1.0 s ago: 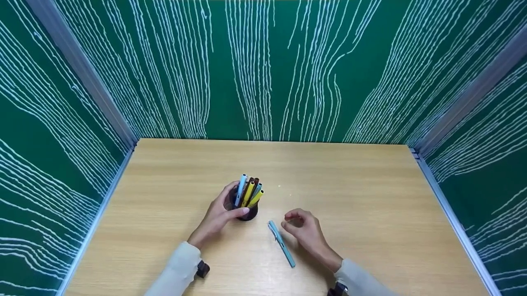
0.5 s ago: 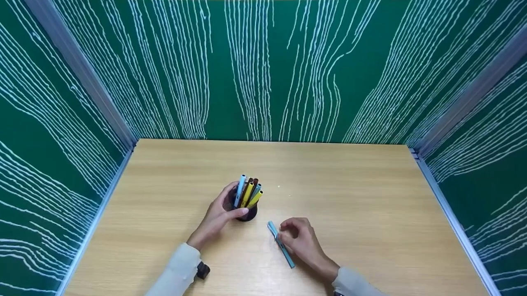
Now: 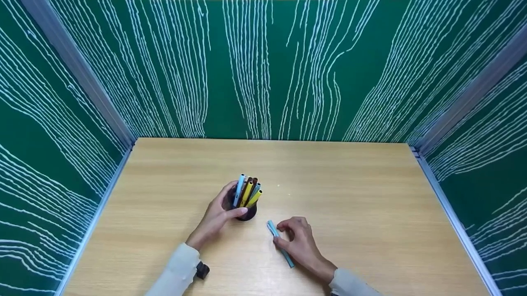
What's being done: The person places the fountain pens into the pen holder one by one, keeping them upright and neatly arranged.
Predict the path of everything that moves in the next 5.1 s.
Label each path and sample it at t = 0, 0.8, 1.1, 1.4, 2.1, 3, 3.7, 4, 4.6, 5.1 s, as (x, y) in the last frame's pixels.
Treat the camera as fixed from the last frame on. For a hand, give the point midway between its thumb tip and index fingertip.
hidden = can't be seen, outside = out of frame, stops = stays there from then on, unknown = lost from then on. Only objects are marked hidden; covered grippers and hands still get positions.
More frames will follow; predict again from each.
light blue fountain pen: (281, 244) (281, 239) (281, 239) (282, 237) (292, 226) (311, 212) (306, 198) (299, 195) (280, 189) (267, 186)
right hand: (286, 232) (281, 235) (282, 235) (286, 233) (298, 223) (318, 206) (318, 192) (311, 188) (292, 183) (280, 179)

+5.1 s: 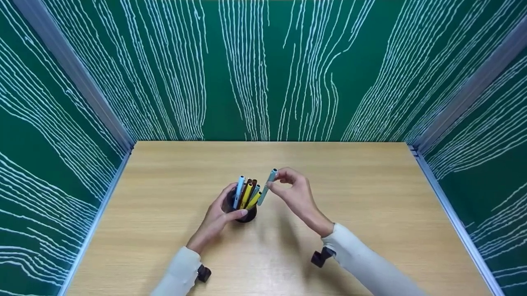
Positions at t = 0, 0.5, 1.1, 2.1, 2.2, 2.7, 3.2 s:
light blue fountain pen: (267, 187) (258, 189) (250, 193) (245, 196) (245, 199) (241, 203) (241, 203)
right hand: (279, 180) (271, 180) (263, 185) (257, 187) (259, 186) (280, 185) (300, 187)

